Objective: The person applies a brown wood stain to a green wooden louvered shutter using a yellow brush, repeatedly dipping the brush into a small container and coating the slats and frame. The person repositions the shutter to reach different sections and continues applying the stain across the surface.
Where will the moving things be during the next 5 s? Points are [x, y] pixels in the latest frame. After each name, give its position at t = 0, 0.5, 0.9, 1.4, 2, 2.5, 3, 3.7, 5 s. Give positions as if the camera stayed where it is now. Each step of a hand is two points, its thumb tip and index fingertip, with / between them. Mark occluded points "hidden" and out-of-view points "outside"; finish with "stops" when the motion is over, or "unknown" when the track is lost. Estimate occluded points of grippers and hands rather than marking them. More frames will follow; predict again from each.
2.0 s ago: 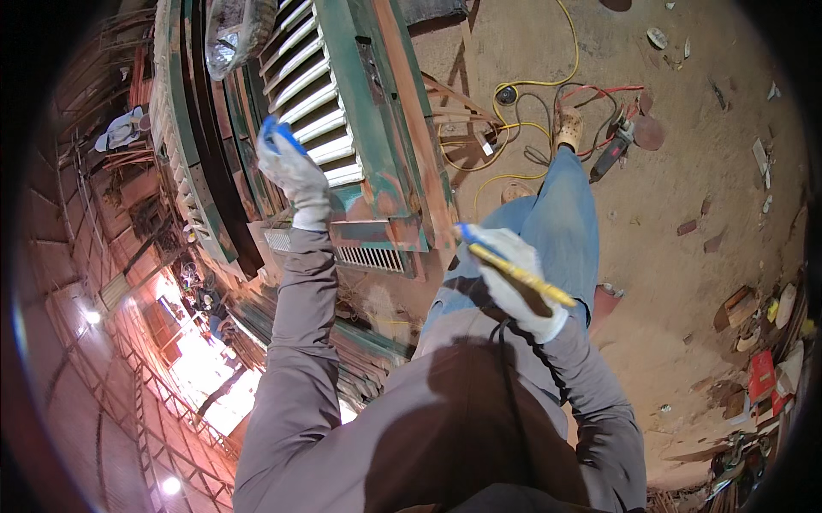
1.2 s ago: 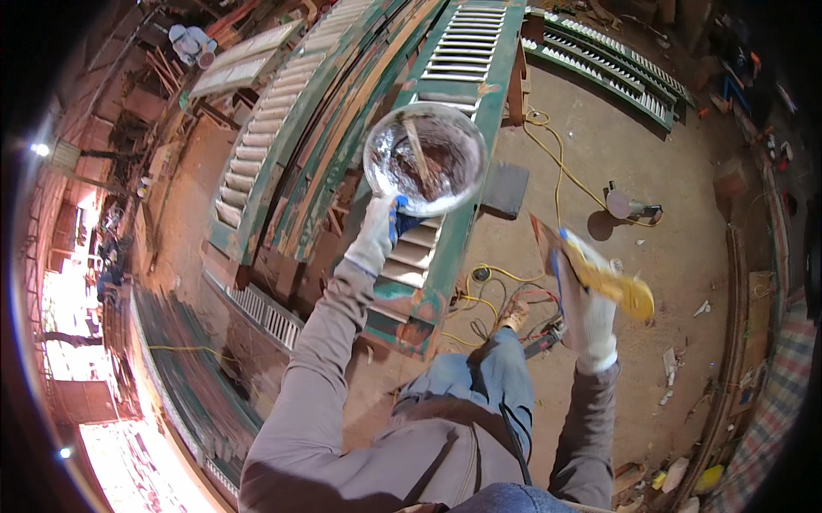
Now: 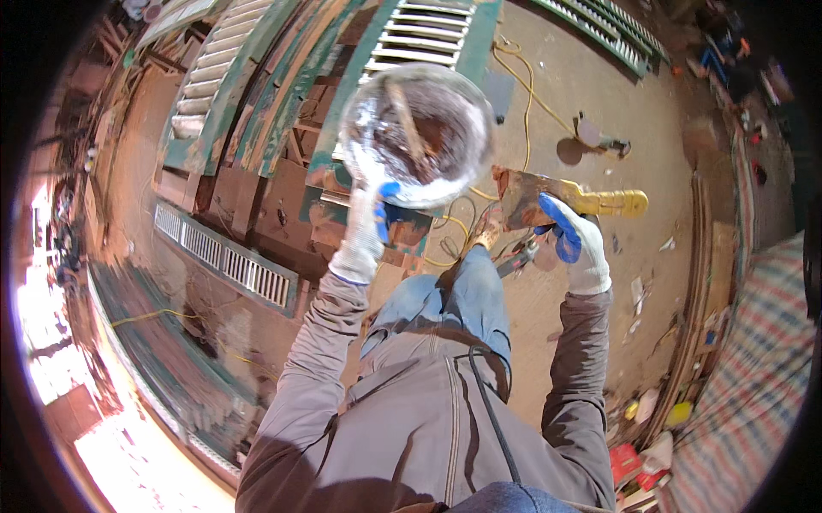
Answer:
yellow-handled putty scraper: [563, 201] [472, 276] [446, 276] [450, 272] [449, 279] [441, 286] [438, 283] [447, 279] [439, 268]
shiny bowl of brown filler with stick: [417, 135] [354, 101] [357, 104] [361, 105] [359, 106] [360, 107] [358, 106] [362, 108] [365, 105]
left hand: [380, 186]/[387, 177] [317, 126]/[338, 121] [315, 123]/[332, 114] [317, 124]/[332, 115] [315, 125]/[328, 109] [316, 126]/[329, 107] [315, 125]/[328, 107] [319, 128]/[329, 110] [326, 128]/[326, 103]
right hand: [551, 209]/[539, 195] [451, 253]/[459, 239] [433, 259]/[445, 238] [438, 253]/[446, 240] [435, 263]/[447, 245] [430, 272]/[442, 251] [426, 269]/[433, 250] [435, 267]/[441, 250] [430, 257]/[446, 230]

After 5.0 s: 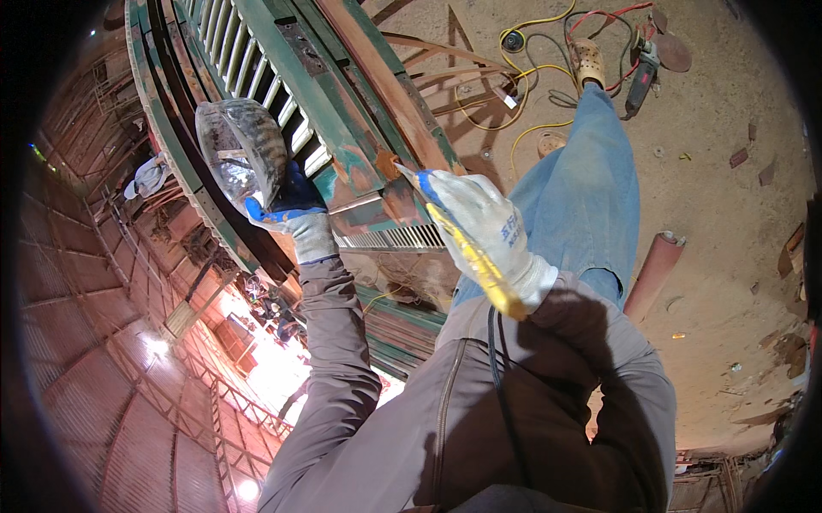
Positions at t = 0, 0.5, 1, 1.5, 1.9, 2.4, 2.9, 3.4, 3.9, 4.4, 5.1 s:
yellow-handled putty scraper: [452, 231] [438, 264] [436, 238] [477, 205] [511, 191] [519, 101] [300, 89] outside hidden hidden hidden
shiny bowl of brown filler with stick: [242, 156] [243, 160] [241, 156] [243, 157] [253, 154] [274, 148] [317, 134] [337, 126] [304, 163] [167, 163] [147, 154]
left hand: [254, 192]/[250, 159] [250, 201]/[251, 162] [250, 197]/[250, 164] [249, 200]/[254, 164] [255, 202]/[263, 166] [307, 199]/[302, 182] [339, 192]/[339, 177] [356, 184]/[354, 169] [335, 212]/[333, 202] [186, 159]/[188, 151] outside/[226, 9]
right hand: [438, 219]/[421, 180] [436, 247]/[417, 212] [429, 225]/[411, 192] [449, 194]/[442, 164] [473, 182]/[467, 154] [471, 131]/[462, 109] [282, 106]/[296, 103] outside unknown

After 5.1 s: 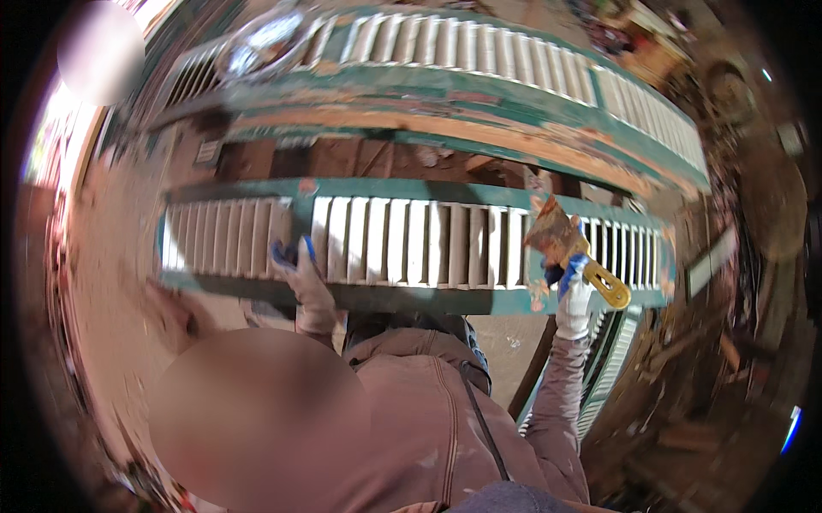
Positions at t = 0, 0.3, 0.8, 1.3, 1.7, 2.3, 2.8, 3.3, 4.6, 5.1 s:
yellow-handled putty scraper: [574, 254] [505, 184] [501, 163] [503, 156] [490, 154] [505, 143] [524, 144] [535, 144] [572, 281] [632, 350]
green louvered shutter: [411, 244] [411, 244] [411, 236] [411, 236] [403, 228] [406, 232] [397, 229] [392, 219] [505, 253] [546, 262]
left hand: [298, 241]/[278, 239] [346, 308]/[352, 311] [368, 283]/[372, 302] [369, 289]/[369, 299] [380, 282]/[389, 290] [373, 281]/[390, 288] [355, 293]/[369, 279] [355, 270]/[373, 260] [392, 263]/[376, 201] [459, 271]/[446, 218]
right hand: [580, 256]/[562, 242] [493, 193]/[488, 161] [484, 164]/[486, 156] [490, 169]/[491, 159] [487, 168]/[488, 158] [487, 144]/[489, 127] [498, 143]/[495, 126] [514, 134]/[508, 105] [548, 269]/[585, 230] [639, 345]/[634, 320]

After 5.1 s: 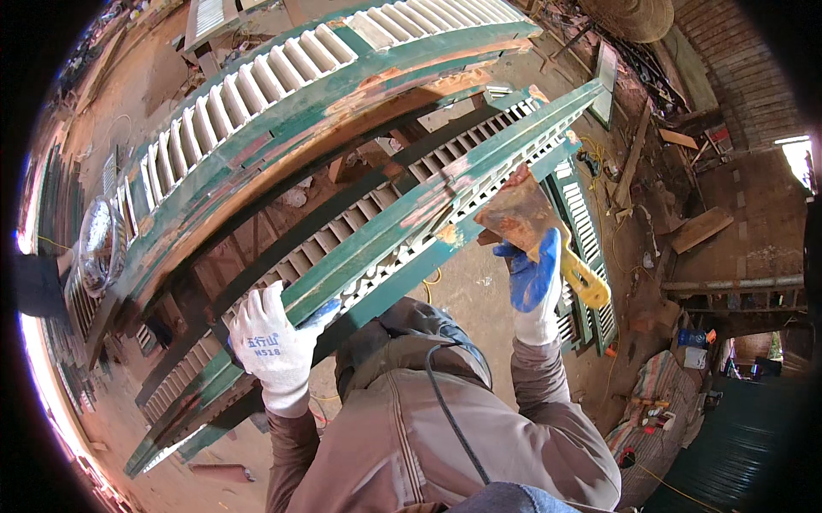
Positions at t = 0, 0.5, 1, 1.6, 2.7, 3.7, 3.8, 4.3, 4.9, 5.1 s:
yellow-handled putty scraper: [550, 244] [495, 269] [474, 277] [519, 301] [473, 332] [522, 288] [537, 280] [548, 256] [528, 271] [552, 262]
green louvered shutter: [398, 237] [393, 246] [407, 278] [416, 288] [410, 289] [423, 268] [421, 260] [418, 265] [409, 273] [406, 276]
left hand: [328, 308]/[278, 283] [335, 308]/[287, 283] [361, 330]/[312, 317] [351, 348]/[326, 330] [354, 337]/[312, 323] [348, 339]/[306, 325] [347, 332]/[304, 319] [349, 334]/[307, 321] stops
right hand: [552, 236]/[532, 214] [492, 254]/[495, 228] [480, 256]/[483, 234] [513, 286]/[515, 258] [474, 317]/[469, 287] [510, 280]/[499, 275] [526, 274]/[515, 270] [540, 248]/[521, 238] [523, 264]/[502, 261] [544, 254]/[525, 246]

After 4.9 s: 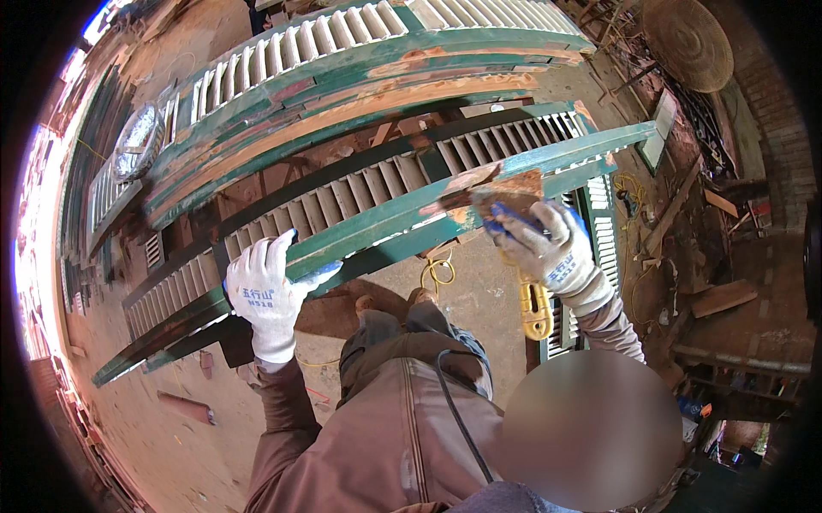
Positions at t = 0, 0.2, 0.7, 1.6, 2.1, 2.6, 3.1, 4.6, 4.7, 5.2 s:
yellow-handled putty scraper: [521, 251] [549, 247] [514, 248] [474, 251] [601, 258] [668, 168] [635, 146] [654, 152] [647, 173] [657, 177]
green louvered shutter: [398, 221] [394, 222] [395, 218] [404, 209] [457, 180] [488, 157] [480, 154] [492, 171] [491, 172] [491, 180]
left hand: [325, 266]/[289, 234] [330, 264]/[287, 234] [323, 264]/[285, 230] [319, 262]/[285, 229] [318, 231]/[282, 210] [337, 184]/[313, 165] [319, 177]/[315, 182] [337, 204]/[330, 200] [337, 207]/[331, 203] [348, 212]/[338, 207]
right hand: [519, 245]/[496, 232] [542, 238]/[522, 220] [508, 242]/[486, 227] [482, 245]/[477, 202] [590, 245]/[593, 223] [664, 155]/[669, 144] [636, 140]/[642, 118] [652, 148]/[653, 130] [642, 163]/[643, 141] [647, 169]/[651, 153]

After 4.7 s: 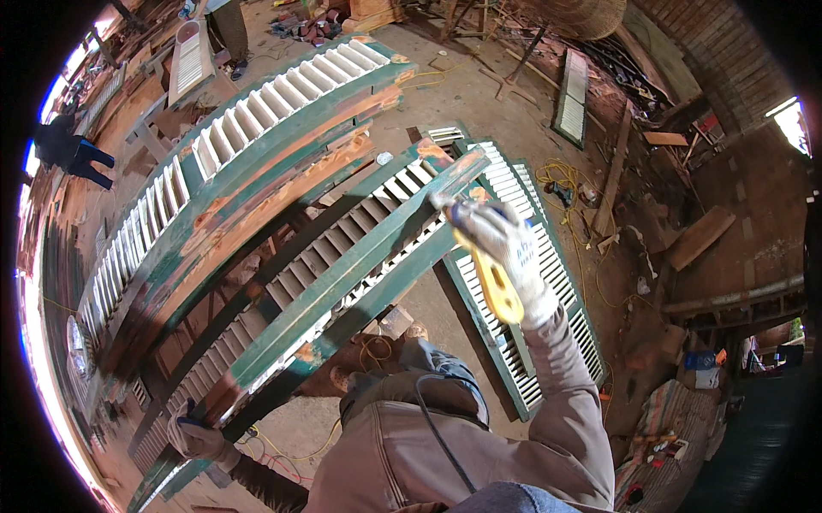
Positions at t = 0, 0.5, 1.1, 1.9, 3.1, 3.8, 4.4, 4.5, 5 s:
yellow-handled putty scraper: [478, 254] [517, 232] [543, 210] [510, 217] [526, 224] [131, 450] [142, 428] [145, 432] [144, 438]
green louvered shutter: [315, 305] [317, 315] [315, 318] [312, 336] [254, 387] [168, 435] [162, 457] [160, 457] [143, 481]
left hand: [182, 417]/[186, 403] [185, 424]/[188, 408] [182, 426]/[185, 412] [192, 433]/[194, 418] [196, 406]/[195, 399] [208, 384]/[200, 377] [196, 494]/[182, 492] [156, 502]/[143, 501] [130, 477]/[131, 484]
right hand: [468, 240]/[456, 210] [501, 222]/[493, 205] [525, 203]/[517, 181] [505, 226]/[504, 195] [488, 210]/[492, 193] [127, 451]/[105, 443] [140, 425]/[122, 417] [143, 427]/[124, 420] [143, 439]/[140, 421]

